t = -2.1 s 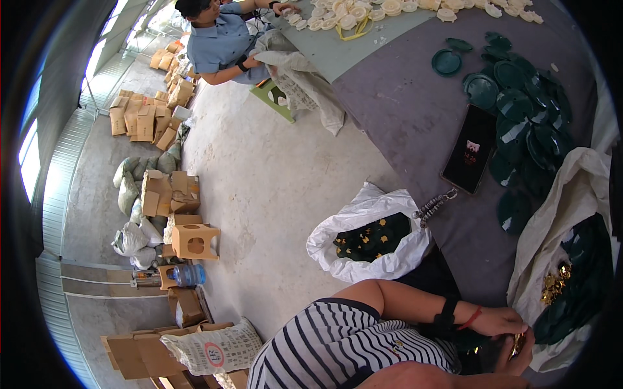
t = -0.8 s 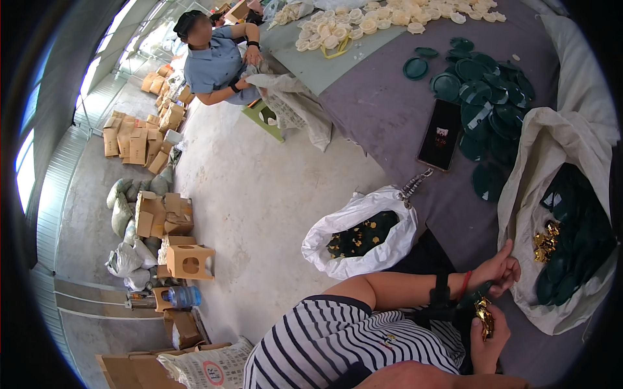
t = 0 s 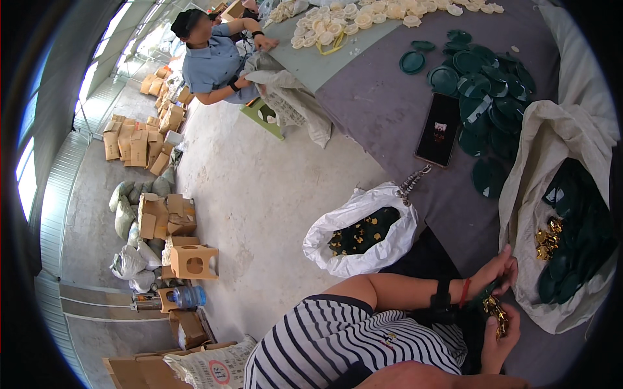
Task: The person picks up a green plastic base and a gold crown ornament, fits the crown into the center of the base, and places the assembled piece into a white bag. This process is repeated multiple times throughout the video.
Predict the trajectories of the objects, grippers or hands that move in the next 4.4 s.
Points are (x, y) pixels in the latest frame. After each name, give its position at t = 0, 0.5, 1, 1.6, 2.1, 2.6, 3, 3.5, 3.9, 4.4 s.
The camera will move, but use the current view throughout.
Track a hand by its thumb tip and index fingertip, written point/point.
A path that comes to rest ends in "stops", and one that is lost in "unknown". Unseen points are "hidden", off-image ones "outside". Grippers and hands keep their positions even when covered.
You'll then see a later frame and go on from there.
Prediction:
green plastic base: (487, 293) (479, 291) (483, 301) (475, 323) (453, 310) (368, 223) hidden hidden hidden hidden
stack of gold crown ornaments: (497, 315) (488, 311) (487, 322) (474, 341) (467, 333) (547, 347) hidden outside (543, 362) (517, 346)
left hand: (507, 242)/(512, 282) (504, 241)/(508, 279) (516, 255)/(505, 296) (517, 282)/(497, 320) (482, 263)/(476, 299) (382, 228)/(378, 217) (388, 247)/(382, 221) (467, 286)/(482, 265) (567, 253)/(573, 236) (571, 203)/(595, 201)
right hand: (495, 317)/(504, 308) (476, 316)/(499, 298) (475, 323)/(495, 313) (462, 341)/(478, 335) (458, 337)/(469, 326) (535, 360)/(553, 323) unknown

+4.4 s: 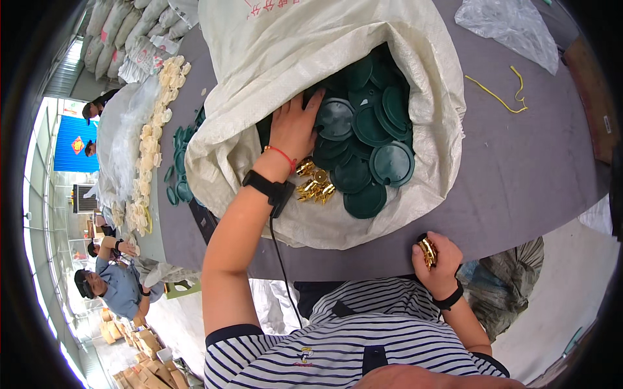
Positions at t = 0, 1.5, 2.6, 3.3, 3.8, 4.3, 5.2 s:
stack of gold crown ornaments: (427, 251) (378, 228) (373, 236) (352, 311) (359, 311) (365, 295) (355, 301)
stack of green plastic bases: hidden (344, 254) (365, 277) (346, 262) (337, 272) (326, 289) (327, 296)
green plastic base: (365, 199) (365, 199) (356, 233) hidden hidden hidden hidden
left hand: (314, 127)/(324, 90) (338, 248)/(355, 237) (358, 274)/(369, 257) (310, 240)/(358, 232) (317, 256)/(355, 232) (322, 299)/(347, 253) (344, 316)/(335, 270)
right hand: (419, 247)/(432, 234) (367, 229)/(369, 204) (373, 235)/(370, 217) (352, 313)/(344, 301) (352, 316)/(343, 298) (354, 307)/(362, 283) (346, 292)/(357, 290)

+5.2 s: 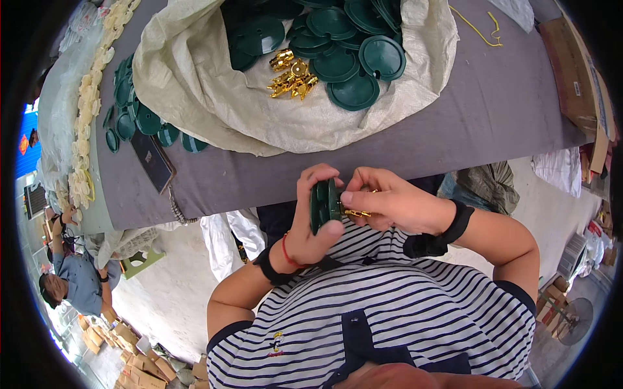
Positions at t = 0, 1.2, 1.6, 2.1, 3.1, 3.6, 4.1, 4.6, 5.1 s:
stack of gold crown ornaments: (358, 210) (340, 223) (344, 211) (335, 216) (325, 211) (317, 220) (324, 219) (327, 222) (330, 224)
stack of green plastic bases: (325, 206) (217, 262) (216, 241) (292, 213) (291, 214) (237, 267) (288, 214) (307, 204) (306, 230)
left hand: (351, 230)/(332, 169) (227, 249)/(221, 249) (226, 239)/(219, 227) (306, 234)/(303, 172) (327, 233)/(300, 166) (222, 253)/(237, 251) (287, 211)/(294, 162) (302, 179)/(318, 159) (331, 249)/(316, 204)
right hand: (348, 198)/(356, 198) (323, 206)/(325, 216) (343, 211)/(335, 204) (327, 198)/(325, 201) (312, 195)/(313, 201) (299, 196)/(304, 218) (320, 196)/(321, 199) (319, 204)/(326, 198) (322, 197)/(315, 211)

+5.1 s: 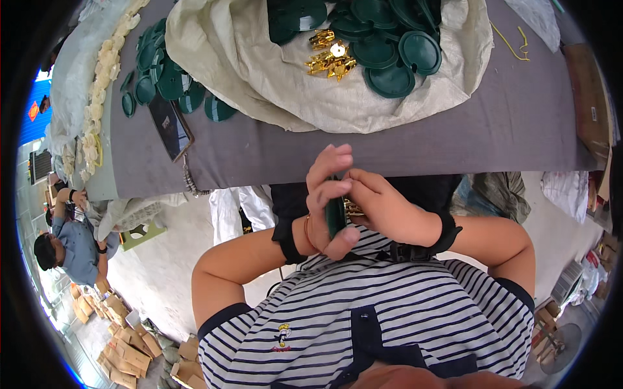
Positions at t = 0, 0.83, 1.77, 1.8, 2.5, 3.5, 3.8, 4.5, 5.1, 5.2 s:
stack of gold crown ornaments: (354, 209) (338, 192) (353, 184) (353, 184) (427, 131) (401, 107) hidden hidden hidden hidden
stack of green plastic bases: (335, 210) (323, 186) (223, 226) (225, 227) (298, 64) (347, 126) (330, 129) stops
green plastic base: hidden hidden hidden hidden (376, 49) (376, 49) (376, 49) (376, 49) (359, 102) (352, 114)
left hand: (357, 233)/(350, 182) (331, 201)/(326, 142) (234, 221)/(223, 208) (233, 222)/(224, 214) (320, 57)/(322, 42) (312, 87)/(368, 81) (294, 99)/(348, 83) (298, 103)/(346, 85) (300, 104)/(351, 87) (301, 102)/(352, 85)
right hand: (351, 180)/(341, 194) (344, 169)/(346, 165) (341, 159)/(341, 175) (341, 159)/(342, 174) (412, 123)/(409, 124) (381, 99)/(380, 93) (403, 97)/(415, 68) (399, 78)/(399, 53) (401, 76)/(393, 95) (374, 102)/(375, 113)

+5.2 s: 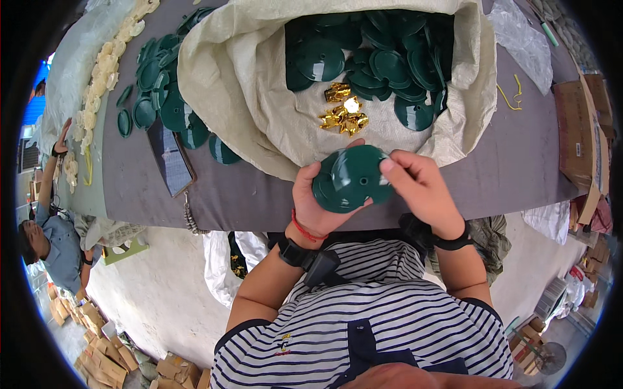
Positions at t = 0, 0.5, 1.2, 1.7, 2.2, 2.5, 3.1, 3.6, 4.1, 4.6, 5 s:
stack of gold crown ornaments: hidden (423, 160) hidden hidden (405, 143) (417, 140) (417, 140) (396, 140) (400, 139) (392, 141) (372, 112)
gold crown ornament: hidden hidden (334, 121) (366, 124) (384, 145) (387, 144) (387, 144) (385, 142) (387, 143) hidden hidden
left hand: (314, 157)/(362, 141) (313, 161)/(360, 140) (308, 165)/(357, 147) (329, 164)/(368, 144) (316, 161)/(360, 144) (318, 165)/(360, 146) (323, 168)/(363, 151) (322, 167)/(364, 150) (323, 169)/(365, 152) (326, 170)/(365, 151) (328, 172)/(367, 153)
right hand: (385, 167)/(383, 174) (399, 148)/(399, 136) (354, 126)/(354, 96) (379, 133)/(375, 106) (391, 145)/(398, 132) (406, 144)/(413, 128) (401, 142)/(412, 125) (394, 143)/(400, 125) (397, 145)/(405, 130) (389, 149)/(396, 132) (374, 121)/(373, 102)

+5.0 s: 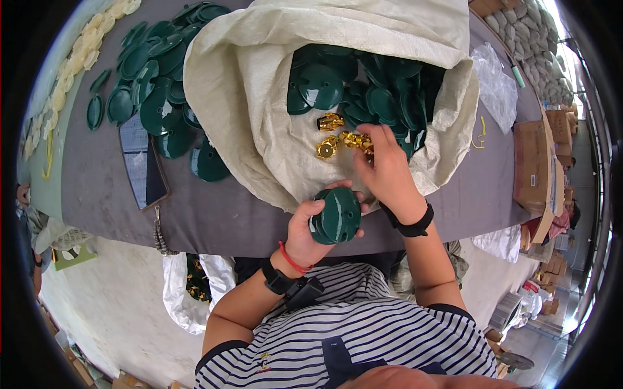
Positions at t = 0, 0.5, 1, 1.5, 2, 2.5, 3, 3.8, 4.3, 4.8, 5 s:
stack of gold crown ornaments: (362, 144) (346, 141) (381, 225) (389, 276) (387, 284) (366, 270) (344, 270) (361, 260) (363, 268) (354, 252) (357, 252)
stack of green plastic bases: (335, 215) (334, 216) (336, 225) (360, 273) (364, 288) (342, 278) (188, 289) (333, 266) (346, 270) (338, 256) (338, 250)
left hand: (321, 199)/(354, 182) (322, 201)/(354, 184) (328, 216)/(350, 189) (365, 272)/(372, 235) (374, 299)/(369, 256) (354, 294)/(353, 255) (198, 282)/(194, 271) (339, 258)/(343, 229) (350, 239)/(354, 238) (360, 266)/(347, 226) (344, 232)/(353, 218)
right hand: (363, 153)/(364, 135) (354, 147)/(349, 128) (366, 232)/(371, 214) (377, 289)/(381, 267) (379, 298)/(379, 276) (364, 267)/(352, 271) (333, 278)/(324, 275) (359, 251)/(350, 252) (356, 272)/(360, 264) (359, 237)/(358, 241) (367, 242)/(367, 239)

